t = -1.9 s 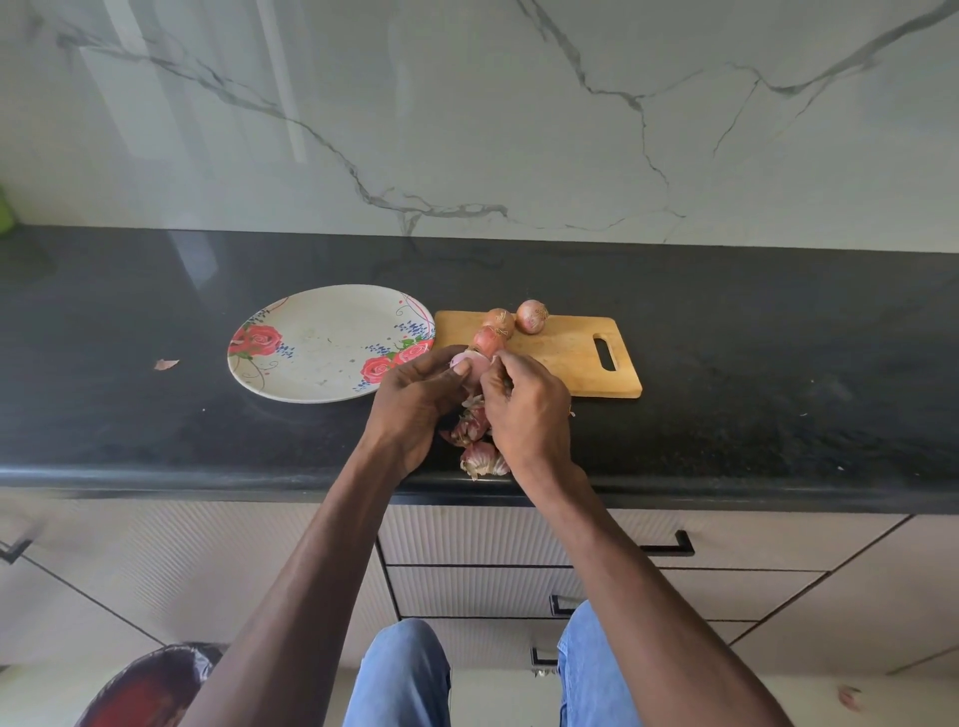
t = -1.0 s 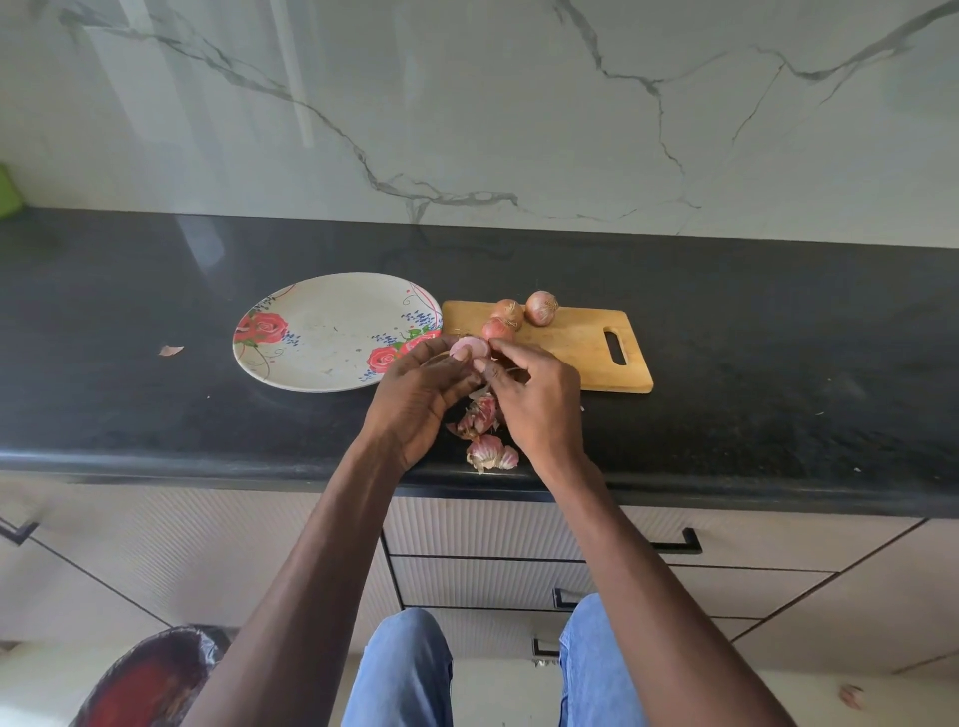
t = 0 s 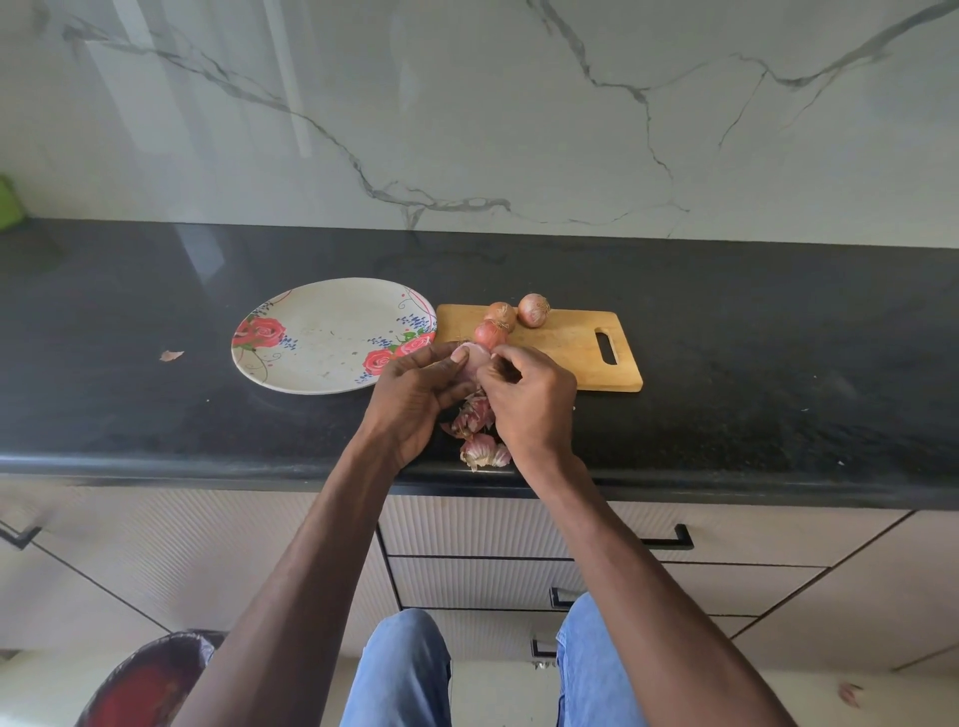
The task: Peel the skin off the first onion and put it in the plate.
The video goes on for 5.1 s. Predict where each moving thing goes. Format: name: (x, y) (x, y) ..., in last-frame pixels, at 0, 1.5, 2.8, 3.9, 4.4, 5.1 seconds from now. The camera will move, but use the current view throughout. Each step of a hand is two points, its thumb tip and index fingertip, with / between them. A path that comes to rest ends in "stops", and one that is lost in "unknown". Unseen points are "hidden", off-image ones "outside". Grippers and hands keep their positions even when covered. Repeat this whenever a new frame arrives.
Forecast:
right hand: (488, 346)/(496, 368) (476, 366)/(482, 350) (495, 355)/(496, 360) (477, 357)/(481, 336) (474, 354)/(475, 357) (489, 353)/(493, 366)

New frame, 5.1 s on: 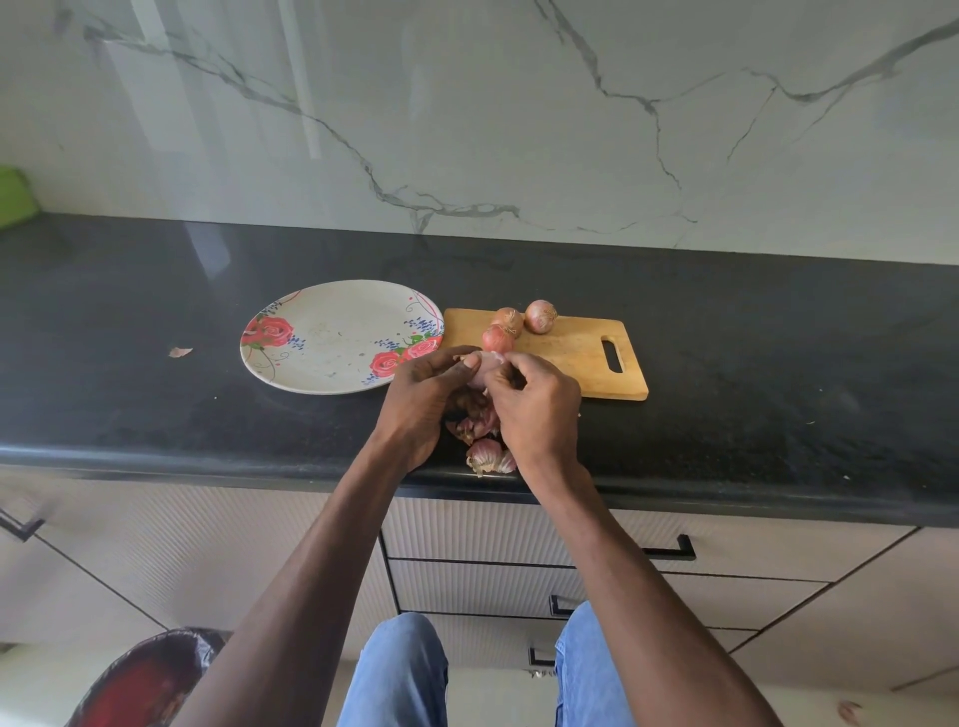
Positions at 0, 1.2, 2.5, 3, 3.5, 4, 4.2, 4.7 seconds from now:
pale purple onion: (484, 369) (467, 357) (473, 358) (469, 355) (475, 365) (476, 351) (463, 350) (465, 356)
left hand: (474, 363)/(486, 360) (465, 361)/(461, 343) (478, 357)/(478, 347) (462, 351)/(466, 343) (475, 345)/(483, 366) (479, 351)/(491, 343) (454, 344)/(472, 346) (458, 351)/(475, 351)
right hand: (496, 358)/(500, 371) (496, 360)/(509, 345) (512, 355)/(505, 352) (470, 366)/(493, 330) (488, 356)/(491, 370) (500, 350)/(496, 361) (506, 352)/(503, 351) (482, 356)/(482, 338)

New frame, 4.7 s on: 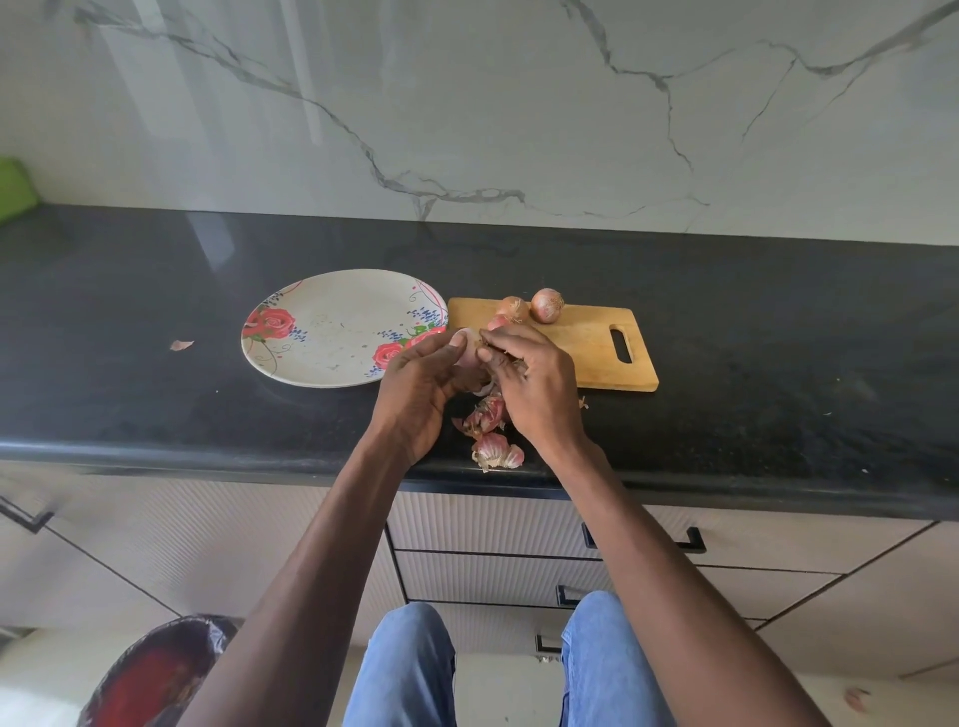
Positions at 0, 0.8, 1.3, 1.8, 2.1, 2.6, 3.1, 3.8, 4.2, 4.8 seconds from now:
pale purple onion: (469, 348) (471, 349) (484, 357) (474, 352) (478, 352) (474, 353) (462, 341) (427, 338) (286, 319) (275, 332)
left hand: (463, 342)/(479, 342) (461, 339)/(478, 346) (481, 348)/(486, 350) (466, 347)/(480, 349) (464, 345)/(481, 350) (459, 341)/(480, 354) (442, 328)/(465, 333) (406, 328)/(435, 332) (299, 328)/(268, 307) (276, 327)/(251, 322)
right hand: (487, 348)/(487, 328) (496, 340)/(500, 323) (513, 344)/(510, 343) (498, 353)/(496, 335) (507, 345)/(506, 346) (480, 338)/(513, 346) (516, 353)/(512, 334) (505, 342)/(499, 330) (379, 337)/(371, 317) (357, 346)/(356, 342)

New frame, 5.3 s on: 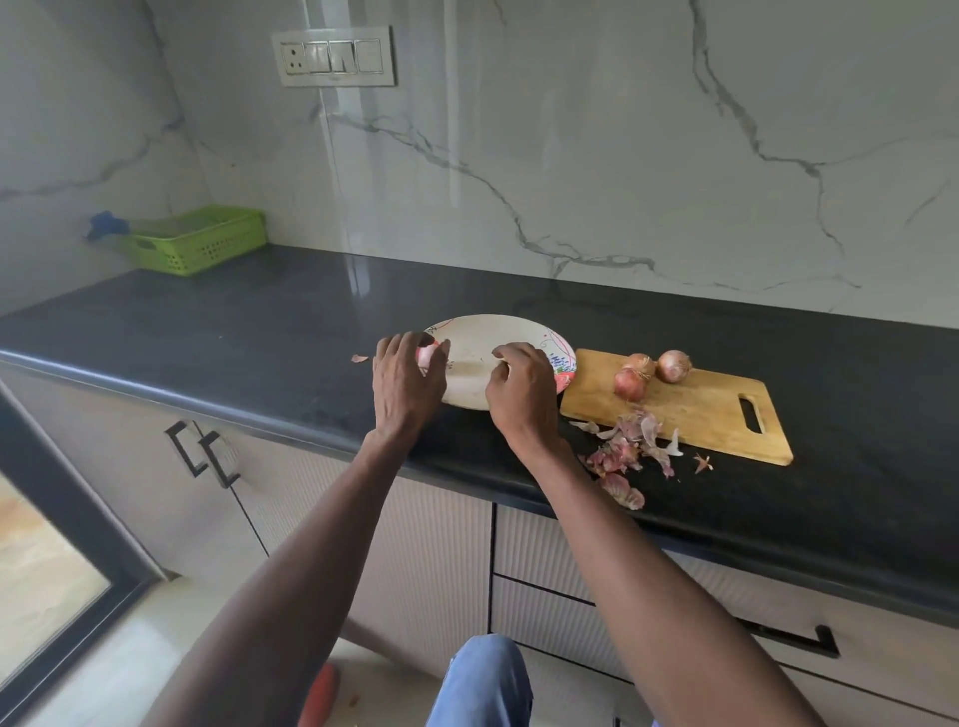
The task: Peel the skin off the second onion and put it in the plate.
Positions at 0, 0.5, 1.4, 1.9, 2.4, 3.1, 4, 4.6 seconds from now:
reddish-orange onion: (629, 385) (629, 385) (629, 385) (642, 376) (633, 348) (627, 357) (628, 363) (622, 354)
left hand: (443, 344)/(432, 346) (630, 401)/(611, 373) (633, 376)/(605, 363) (639, 370)/(624, 353) (634, 358)/(623, 337) (620, 349)/(629, 354) (618, 355)/(629, 354) (611, 349)/(623, 349)
right hand: (507, 367)/(499, 351) (685, 375)/(678, 363) (676, 383)/(669, 376) (668, 391)/(656, 387) (643, 361)/(647, 338) (630, 366)/(638, 350) (649, 364)/(644, 366) (646, 359)/(646, 353)

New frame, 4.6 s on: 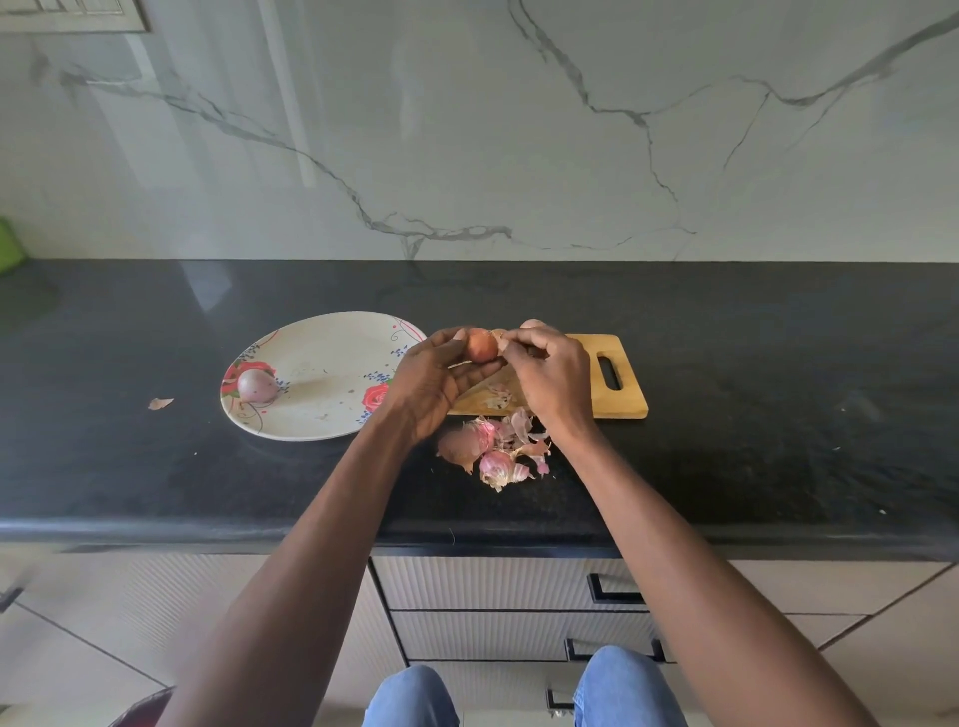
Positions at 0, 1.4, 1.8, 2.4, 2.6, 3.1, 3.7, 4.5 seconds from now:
reddish-orange onion: (479, 345) (494, 332) (485, 340) (494, 343) (493, 343) (486, 342) (489, 346) (496, 343)
left hand: (466, 340)/(480, 337) (476, 336)/(477, 322) (490, 349)/(486, 327) (491, 359)/(486, 330) (485, 349)/(491, 342) (482, 340)/(485, 332) (476, 341)/(490, 339) (488, 348)/(489, 334)
right hand: (505, 346)/(504, 338) (492, 349)/(500, 317) (504, 341)/(509, 327) (492, 350)/(513, 356) (496, 349)/(511, 358) (503, 342)/(506, 335) (506, 341)/(507, 353) (496, 343)/(514, 356)

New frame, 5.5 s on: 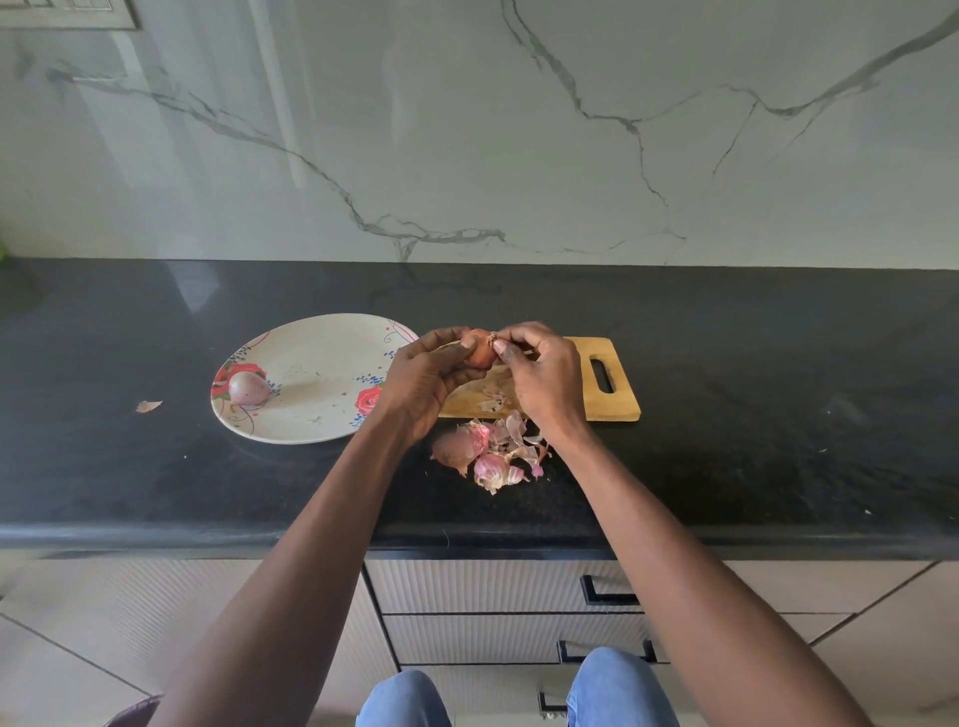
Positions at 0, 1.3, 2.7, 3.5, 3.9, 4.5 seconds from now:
reddish-orange onion: (478, 349) (471, 351) (473, 351) (469, 349) (456, 342) (474, 351)
left hand: (469, 346)/(477, 337) (459, 321)/(476, 351) (467, 342)/(473, 341) (456, 340)/(469, 342) (445, 333)/(453, 340) (470, 343)/(474, 343)
right hand: (498, 346)/(495, 341) (504, 340)/(493, 345) (480, 344)/(490, 347) (525, 338)/(517, 337) (498, 358)/(497, 362) (496, 354)/(492, 350)

